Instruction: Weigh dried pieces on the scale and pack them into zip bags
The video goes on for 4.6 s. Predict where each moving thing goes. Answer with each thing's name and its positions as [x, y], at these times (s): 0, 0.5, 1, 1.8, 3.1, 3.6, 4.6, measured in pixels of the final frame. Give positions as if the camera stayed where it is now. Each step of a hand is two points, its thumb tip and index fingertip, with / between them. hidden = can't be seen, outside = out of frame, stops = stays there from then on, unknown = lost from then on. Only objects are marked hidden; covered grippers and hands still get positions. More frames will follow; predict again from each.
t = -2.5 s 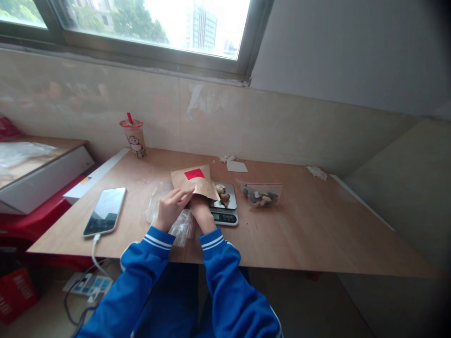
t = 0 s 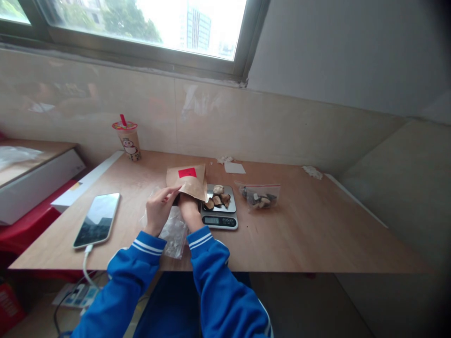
right hand: [179, 190]/[172, 188] [180, 192]/[176, 188] [179, 197]/[176, 196] [233, 187]/[232, 186] [179, 195]/[178, 187] [189, 208]/[184, 196] [252, 223]/[250, 214]

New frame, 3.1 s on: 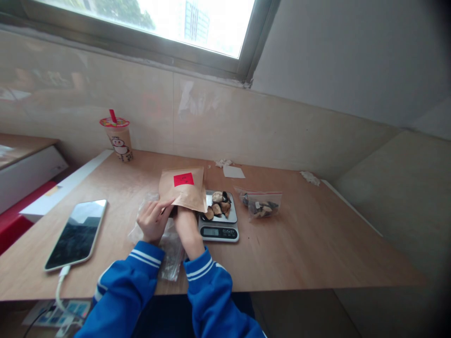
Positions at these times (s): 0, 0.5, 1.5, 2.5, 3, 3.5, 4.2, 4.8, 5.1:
brown paper pouch with red label: [183, 188] [183, 188] [185, 189] [185, 190] [185, 189] [185, 188] [185, 174] [185, 165] [184, 167]
rounded gray and cream dried piece: hidden hidden hidden hidden hidden [224, 197] [237, 204] [248, 194] [243, 200]
left hand: [171, 205]/[173, 200] [172, 205]/[173, 200] [175, 206]/[176, 202] [175, 208]/[178, 203] [175, 205]/[177, 201] [178, 206]/[179, 201] [174, 160]/[175, 155] [169, 148]/[170, 139] [169, 155]/[168, 142]
right hand: [175, 204]/[174, 194] [187, 219]/[180, 206] [255, 236]/[252, 225] [179, 206]/[170, 202] [190, 219]/[182, 216] [168, 253]/[166, 241] [240, 207]/[241, 204] [248, 196]/[250, 194] [240, 199]/[239, 196]

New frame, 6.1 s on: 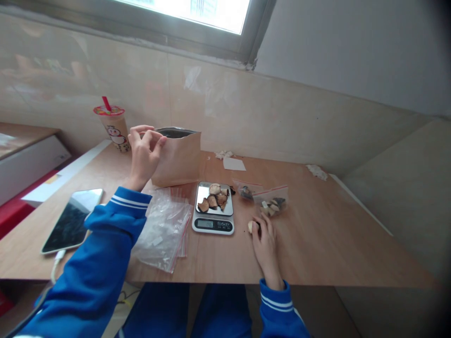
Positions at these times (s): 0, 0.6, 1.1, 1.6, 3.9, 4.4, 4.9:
clear zip bag with red seal: hidden hidden [164, 214] [164, 214] [169, 196] [174, 192] [174, 194]
left hand: [166, 139]/[163, 141] [171, 161]/[159, 140] [185, 227]/[179, 228] [182, 207]/[181, 210] [165, 182]/[167, 190] [185, 201]/[181, 194] [175, 191]/[174, 182]
right hand: [255, 225]/[252, 219] [255, 225]/[253, 219] [241, 209]/[237, 201] [232, 196]/[226, 189] [243, 198]/[241, 197] [198, 199]/[195, 195] [225, 193]/[223, 191]

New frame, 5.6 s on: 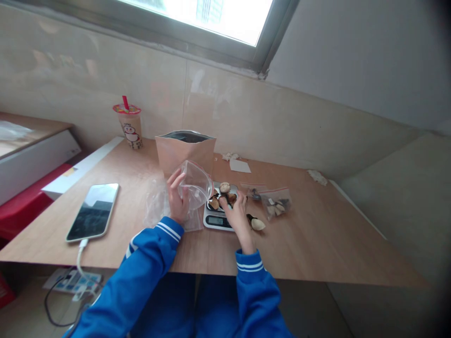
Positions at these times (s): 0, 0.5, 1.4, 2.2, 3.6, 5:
bunch of brown dried pieces: [221, 197] [221, 197] [223, 198] [205, 183] [201, 180] [188, 193]
right hand: [222, 198]/[235, 191] [225, 196]/[241, 187] [225, 199]/[230, 194] [201, 175]/[206, 164] [202, 167]/[203, 163] [209, 173]/[205, 167]

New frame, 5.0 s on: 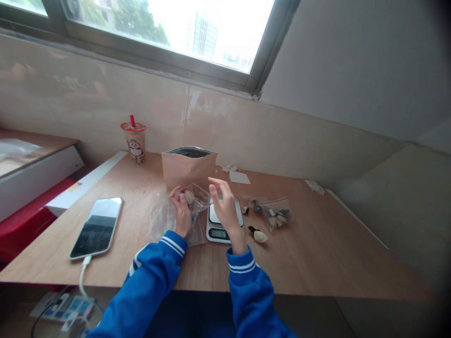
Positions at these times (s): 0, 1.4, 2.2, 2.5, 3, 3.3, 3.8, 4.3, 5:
clear zip bag with red seal: [195, 204] [219, 219] [219, 237] stops
bunch of brown dried pieces: [192, 205] [219, 225] [219, 242] stops
left hand: [181, 195]/[179, 187] [199, 201]/[209, 205] [202, 216]/[201, 217] [202, 217]/[200, 219] [199, 216]/[197, 218] [202, 218]/[199, 221] [201, 217]/[199, 219] [206, 222]/[202, 221] [206, 221]/[204, 221]
right hand: [213, 186]/[209, 180] [238, 203]/[228, 208] [241, 227]/[239, 228] [244, 227]/[238, 227] [245, 228]/[239, 226] [248, 228]/[242, 228] [247, 228]/[241, 229] [242, 229]/[240, 228] [241, 230]/[238, 227]

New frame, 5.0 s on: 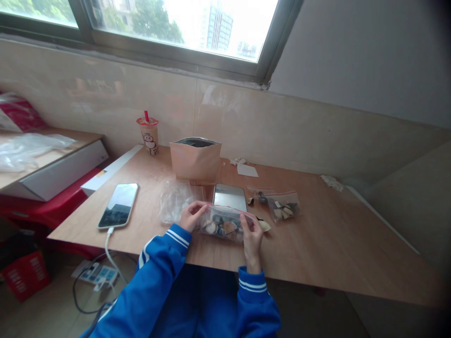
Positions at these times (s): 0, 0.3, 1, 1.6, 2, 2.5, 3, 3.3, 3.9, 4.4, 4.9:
right hand: [242, 216]/[241, 215] [242, 216]/[241, 215] [239, 216]/[238, 215] [240, 216]/[238, 214] [243, 215]/[240, 214] [242, 215]/[240, 214] [241, 216]/[239, 214] [239, 216]/[237, 214] [238, 216]/[237, 213] [234, 215]/[232, 216] [233, 217]/[231, 216]

